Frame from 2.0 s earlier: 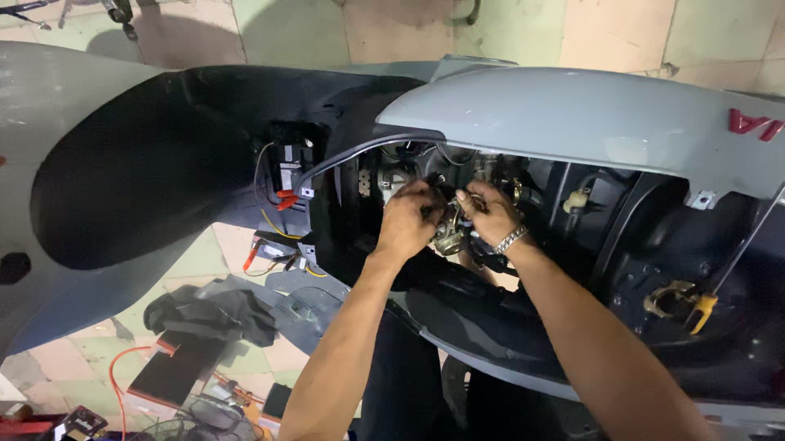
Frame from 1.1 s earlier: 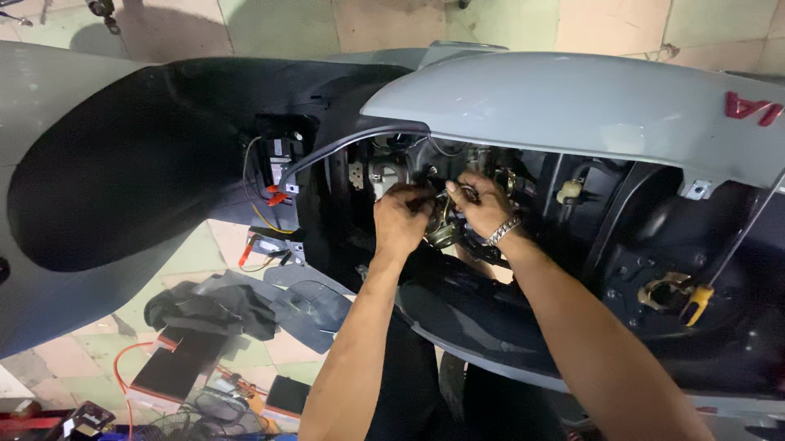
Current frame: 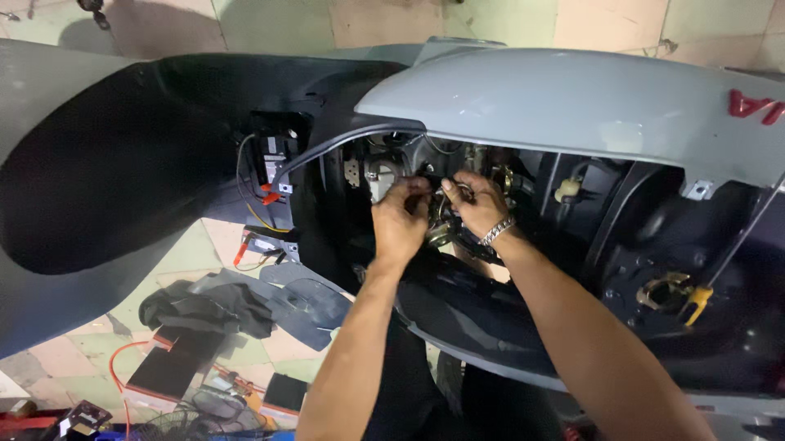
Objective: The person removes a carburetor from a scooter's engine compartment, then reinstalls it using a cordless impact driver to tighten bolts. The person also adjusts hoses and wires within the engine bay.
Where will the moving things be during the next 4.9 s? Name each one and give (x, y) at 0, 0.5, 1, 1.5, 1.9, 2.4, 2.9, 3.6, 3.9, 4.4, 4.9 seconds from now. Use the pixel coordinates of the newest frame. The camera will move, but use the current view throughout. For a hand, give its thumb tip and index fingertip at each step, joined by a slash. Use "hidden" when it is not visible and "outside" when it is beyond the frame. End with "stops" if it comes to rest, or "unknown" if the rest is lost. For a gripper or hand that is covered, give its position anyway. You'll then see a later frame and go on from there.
metal carburetor with brass cap: (439, 225) (423, 221) (424, 220) (428, 205) (430, 210) (426, 198) (414, 198) (448, 186) (455, 188) hidden hidden
throttle cable with curved metal end: (465, 190) (461, 188) (460, 185) (475, 168) (479, 178) (473, 170) (473, 170) hidden hidden hidden hidden
left hand: (422, 195)/(421, 179) (429, 240)/(416, 200) (434, 241)/(399, 190) (438, 232)/(410, 179) (453, 218)/(416, 171) (425, 177)/(423, 168) (405, 171)/(412, 164) (446, 153)/(447, 158) (460, 139)/(435, 119) (444, 122)/(424, 102) (454, 128)/(433, 109)
right hand: (443, 183)/(453, 183) (447, 181)/(456, 178) (449, 181)/(453, 188) (463, 161)/(462, 173) (468, 167)/(462, 179) (493, 206)/(474, 214) (471, 222)/(465, 209) (493, 206)/(471, 202) (490, 200)/(472, 182) (497, 193)/(483, 175) (498, 194)/(484, 176)

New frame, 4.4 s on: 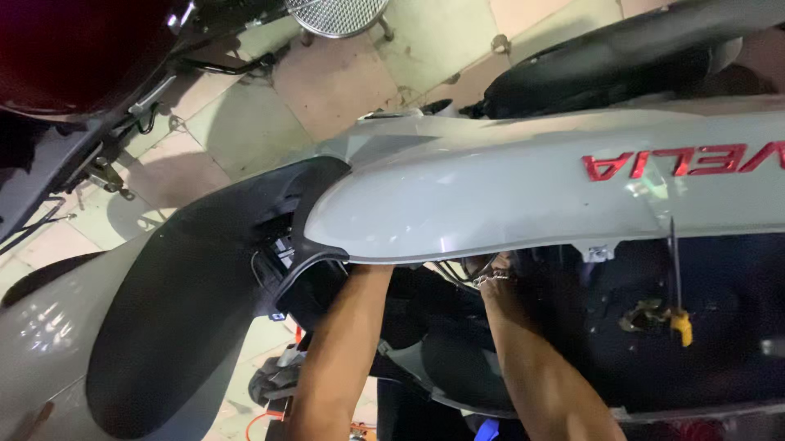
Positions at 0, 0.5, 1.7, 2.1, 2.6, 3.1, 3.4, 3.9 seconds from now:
left hand: (413, 188)/(392, 168) (425, 188)/(403, 169) (411, 184)/(390, 162) (414, 176)/(393, 153) (418, 187)/(401, 161) (425, 181)/(407, 158) (424, 185)/(407, 163) (426, 194)/(411, 171)
right hand: (502, 209)/(482, 197) (502, 210)/(482, 197) (485, 228)/(464, 214) (467, 231)/(445, 215) (471, 229)/(461, 225) (478, 237)/(460, 232) (472, 219)/(457, 213) (476, 218)/(460, 233)

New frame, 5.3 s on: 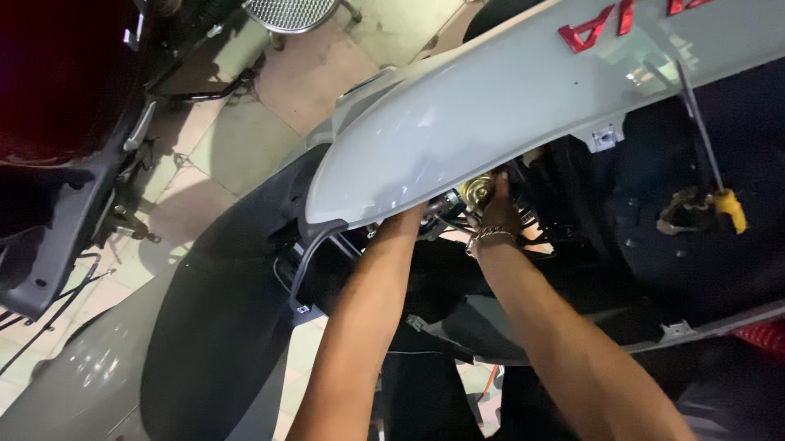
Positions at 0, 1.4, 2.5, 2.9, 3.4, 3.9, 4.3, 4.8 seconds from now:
metal carburetor with brass cap: (478, 191) (478, 185) (580, 273) (580, 273) (580, 273) (455, 202) hidden hidden
black and red cordless impact driver: hidden hidden hidden outside outside (494, 291) (496, 284) (509, 278)
left hand: (431, 132)/(416, 124) (467, 138)/(456, 126) (529, 374)/(515, 354) outside/(588, 429) (474, 305)/(469, 294) (446, 162)/(441, 147) unknown
right hand: (506, 176)/(489, 191) (497, 150)/(482, 153) outside unknown

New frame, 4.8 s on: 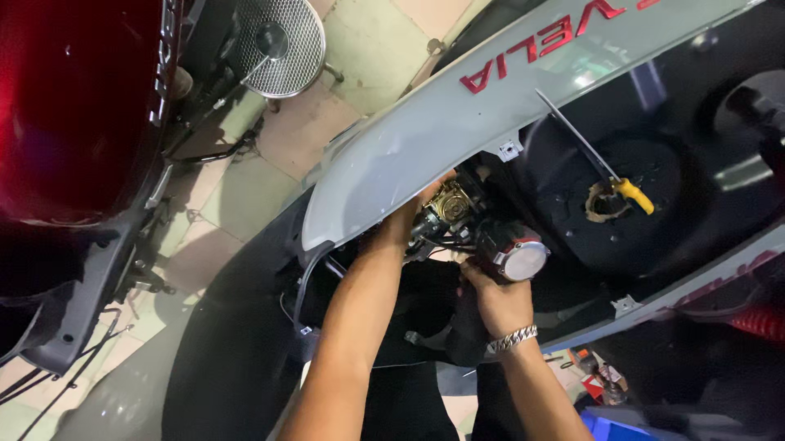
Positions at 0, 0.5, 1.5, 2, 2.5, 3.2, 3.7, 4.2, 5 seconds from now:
black and red cordless impact driver: (503, 262) (514, 245) (528, 209) (527, 208) (530, 205) (530, 207) (525, 212) (536, 248) (524, 322)
right hand: (464, 265)/(467, 261) (472, 253)/(474, 248) (491, 230)/(494, 224) (492, 230)/(496, 225) (495, 228)/(499, 223) (500, 233)/(502, 230) (499, 239)/(501, 236) (499, 275)/(505, 246) (478, 329)/(477, 322)

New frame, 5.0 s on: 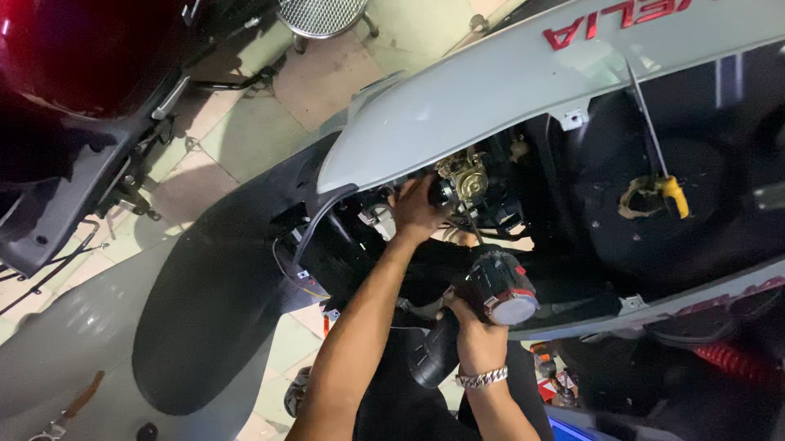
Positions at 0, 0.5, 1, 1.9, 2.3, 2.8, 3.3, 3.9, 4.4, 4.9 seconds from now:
left hand: (454, 205)/(432, 175) (457, 201)/(437, 180) (458, 208)/(436, 173) (450, 214)/(432, 176) (457, 208)/(437, 177) (462, 209)/(442, 186) (461, 206)/(444, 183) (453, 208)/(434, 187) (463, 209)/(448, 153) (455, 212)/(436, 158)

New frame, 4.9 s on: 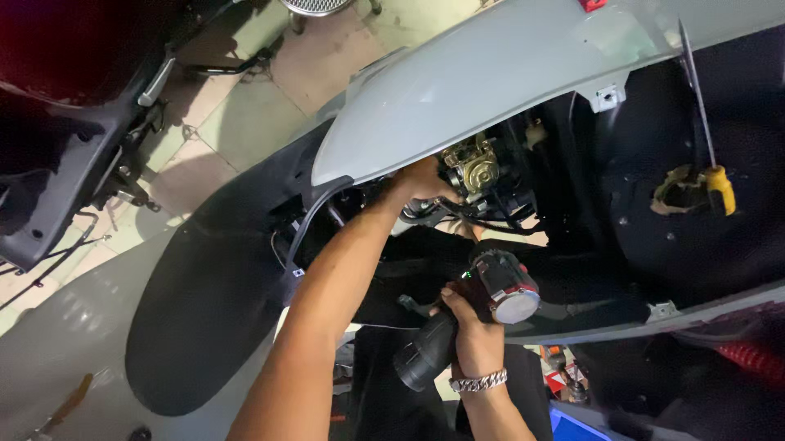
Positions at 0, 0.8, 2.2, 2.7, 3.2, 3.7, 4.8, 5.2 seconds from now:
black and red cordless impact driver: (494, 295) (494, 288) (497, 277) (496, 273) (485, 281) (491, 283) outside hidden
left hand: (457, 202)/(436, 144) (456, 189)/(434, 172) (442, 193)/(437, 156) (449, 187)/(441, 144) (438, 201)/(434, 165) (435, 198)/(431, 172) (450, 298)/(439, 275) (639, 375)/(611, 340)
right hand: (445, 295)/(449, 287) (449, 289)/(452, 280) (460, 285)/(460, 277) (457, 278)/(456, 272) (446, 285)/(446, 281) (450, 287)/(450, 283) outside unknown

